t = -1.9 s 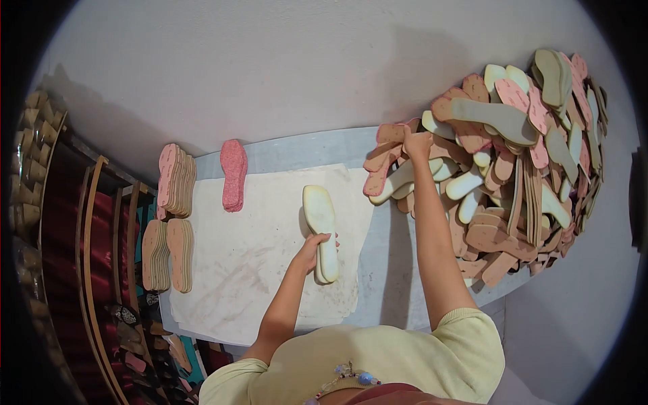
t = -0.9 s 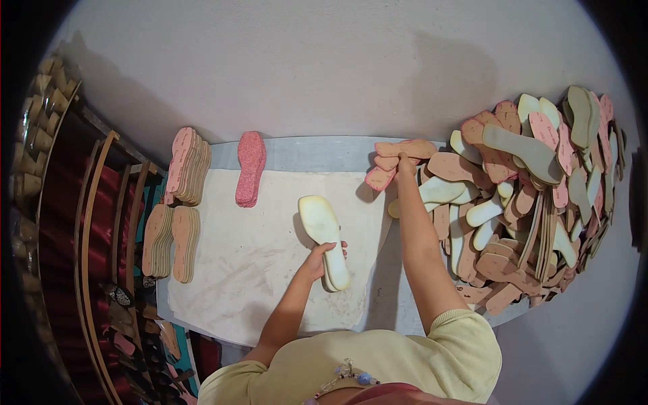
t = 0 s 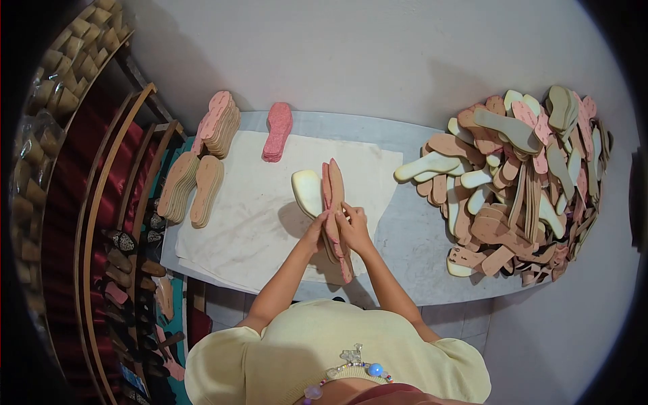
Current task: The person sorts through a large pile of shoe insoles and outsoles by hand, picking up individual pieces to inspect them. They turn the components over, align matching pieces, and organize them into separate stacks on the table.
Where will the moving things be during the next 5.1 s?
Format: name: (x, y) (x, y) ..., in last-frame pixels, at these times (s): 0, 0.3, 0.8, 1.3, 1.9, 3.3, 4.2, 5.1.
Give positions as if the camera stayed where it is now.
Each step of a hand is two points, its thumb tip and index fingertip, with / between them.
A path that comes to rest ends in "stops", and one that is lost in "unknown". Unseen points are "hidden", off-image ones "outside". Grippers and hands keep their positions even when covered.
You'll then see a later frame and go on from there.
cream insole with tan underside: (309, 197) (291, 202) (217, 199) (187, 194) (162, 160) (174, 157) (180, 160) (184, 158)
cream insole: (303, 206) (284, 209) (212, 205) (184, 198) (160, 165) (171, 160) (176, 164) (179, 164)
pink insole with tan printed back: (337, 197) (328, 211) (260, 203) (209, 212) (240, 138) (240, 126) (228, 125) (228, 125)
pink insole with tan printed back: (333, 218) (313, 223) (240, 216) (197, 210) (180, 179) (184, 172) (193, 170) (211, 166)
pink insole with tan printed back: (327, 202) (303, 218) (224, 224) (181, 210) (164, 182) (171, 171) (184, 176) (185, 172)
left hand: (326, 210)/(341, 210) (308, 222)/(313, 214) (227, 217)/(245, 211) (199, 213)/(207, 204) (161, 177)/(192, 170) (171, 169)/(200, 169) (187, 166)/(199, 165) (191, 165)/(204, 161)
right hand: (336, 216)/(349, 200) (329, 235)/(326, 219) (255, 225)/(271, 210) (208, 239)/(221, 224) (231, 156)/(246, 154) (239, 144)/(250, 139) (196, 185)/(204, 173) (215, 186)/(218, 172)

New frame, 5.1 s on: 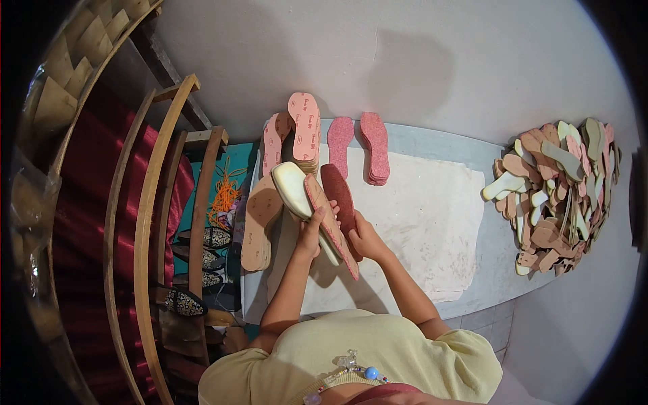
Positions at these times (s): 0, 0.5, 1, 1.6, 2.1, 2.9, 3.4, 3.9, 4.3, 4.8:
cream insole with tan underside: (296, 195) (293, 191) (289, 191) (286, 189) (304, 203) (292, 206) (294, 205) (302, 208) (324, 222) (374, 261)
cream insole: (290, 205) hidden hidden (280, 196) (299, 210) (288, 214) (290, 213) (293, 217) (305, 239) (300, 279)
pink insole with tan printed back: (341, 206) (378, 140) (375, 141) (375, 141) (375, 141) hidden hidden hidden hidden hidden
pink insole with tan printed back: (330, 225) (327, 221) (322, 219) (318, 211) (349, 193) (375, 139) (375, 139) (376, 145) stops
left hand: (323, 209)/(326, 198) (314, 206)/(326, 197) (311, 204)/(322, 196) (309, 203)/(314, 188) (319, 200)/(318, 193) (304, 203)/(308, 202) (306, 203)/(311, 203) (308, 207)/(311, 204) (327, 238)/(321, 229) (304, 279)/(309, 269)
right hand: (350, 230)/(345, 210) (375, 152)/(392, 149) (369, 151)/(386, 146) (348, 172)/(354, 156) (361, 207)/(364, 190) (367, 150)/(386, 143) (369, 150)/(387, 143) (343, 204)/(341, 188) (344, 259)/(336, 242) (378, 277)/(378, 263)

